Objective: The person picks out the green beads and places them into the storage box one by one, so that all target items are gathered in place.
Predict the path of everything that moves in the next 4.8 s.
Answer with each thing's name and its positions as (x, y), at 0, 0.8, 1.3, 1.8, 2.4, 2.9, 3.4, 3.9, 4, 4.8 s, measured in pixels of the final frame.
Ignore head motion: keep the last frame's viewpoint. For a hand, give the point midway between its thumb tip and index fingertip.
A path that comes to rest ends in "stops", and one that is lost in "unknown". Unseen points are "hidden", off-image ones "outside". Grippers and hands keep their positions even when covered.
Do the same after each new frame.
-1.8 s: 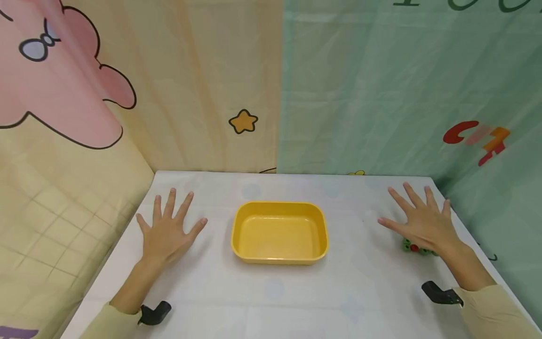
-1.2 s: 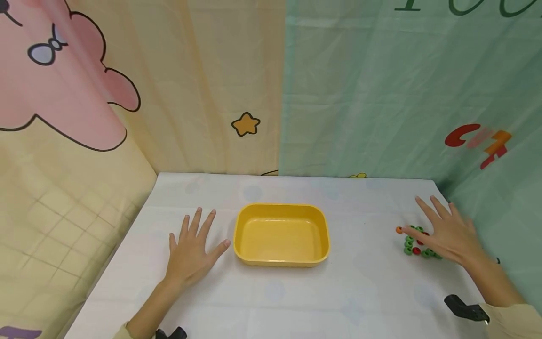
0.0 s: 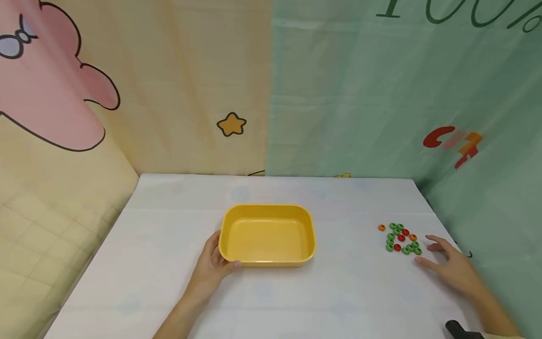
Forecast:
green bead: (418, 251) (418, 249) (415, 241) (398, 230) (358, 214) (338, 209) (314, 202) (289, 202) (284, 204) (250, 209)
right hand: (423, 248) (418, 253) (414, 244) (396, 234) (357, 217) (337, 213) (311, 206) (286, 206) (281, 207) (247, 214)

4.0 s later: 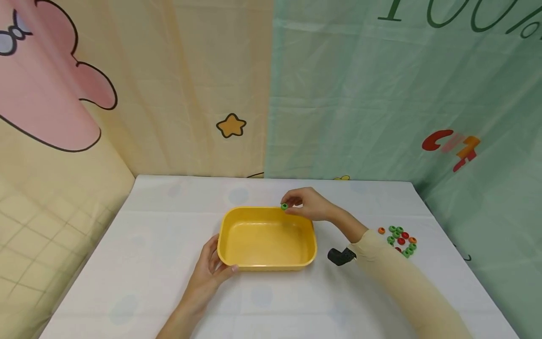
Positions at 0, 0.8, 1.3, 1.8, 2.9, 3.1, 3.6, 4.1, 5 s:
green bead: (285, 206) (250, 212) (238, 218) (242, 229) stops
right hand: (281, 210) (247, 216) (237, 217) (245, 217) (288, 211) (299, 210) (320, 212) (337, 214) (363, 220)

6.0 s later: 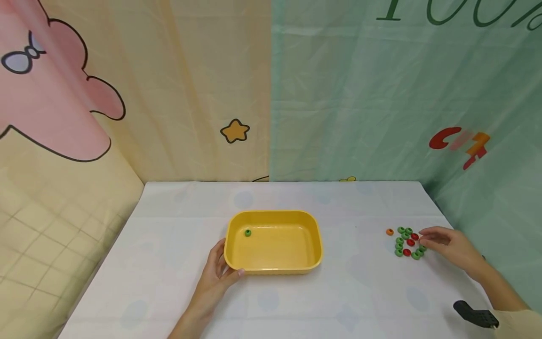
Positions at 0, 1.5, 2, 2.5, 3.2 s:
green bead: (423, 249) (417, 237) (399, 228) (374, 223) (345, 213)
right hand: (421, 240) (417, 243) (399, 234) (374, 227) (346, 217)

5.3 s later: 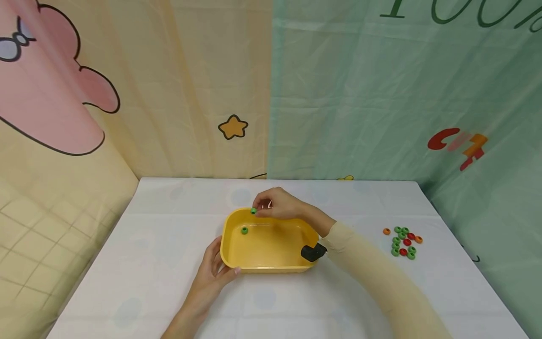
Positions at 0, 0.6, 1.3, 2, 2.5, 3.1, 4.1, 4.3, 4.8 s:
green bead: (253, 211) (285, 230) stops
right hand: (253, 215) (259, 212) (286, 208) (312, 212) (328, 218) (349, 219) (403, 238) (411, 245) (413, 252)

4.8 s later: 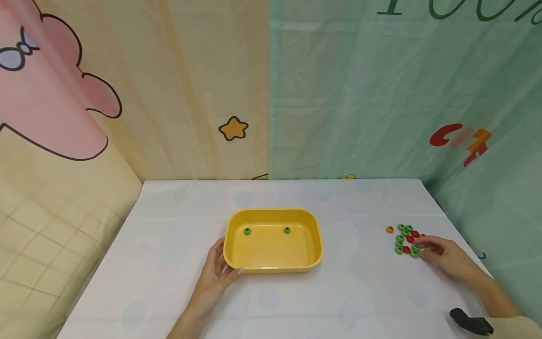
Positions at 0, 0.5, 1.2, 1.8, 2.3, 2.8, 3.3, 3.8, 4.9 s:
green bead: (416, 248) (415, 248) (396, 231) (375, 222) (358, 215) (336, 212) (311, 209) (286, 209) (254, 227)
right hand: (418, 250) (416, 250) (397, 234) (375, 225) (357, 218) (335, 215) (309, 212) (284, 213) (262, 213)

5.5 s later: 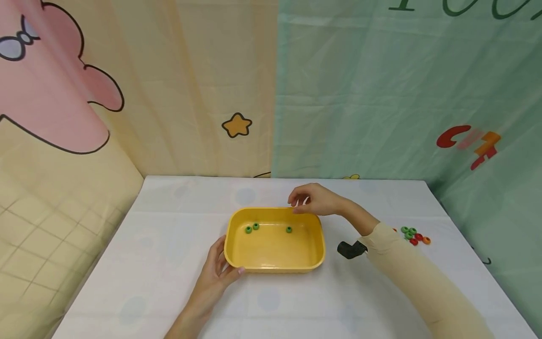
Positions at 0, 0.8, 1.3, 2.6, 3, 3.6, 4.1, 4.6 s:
green bead: (416, 259) (416, 259) (416, 259) (416, 259) (416, 259) (418, 255) (413, 244) (391, 233)
right hand: (290, 209) (326, 211) (346, 215) (416, 250) (419, 260) (416, 257) (412, 248) (388, 235)

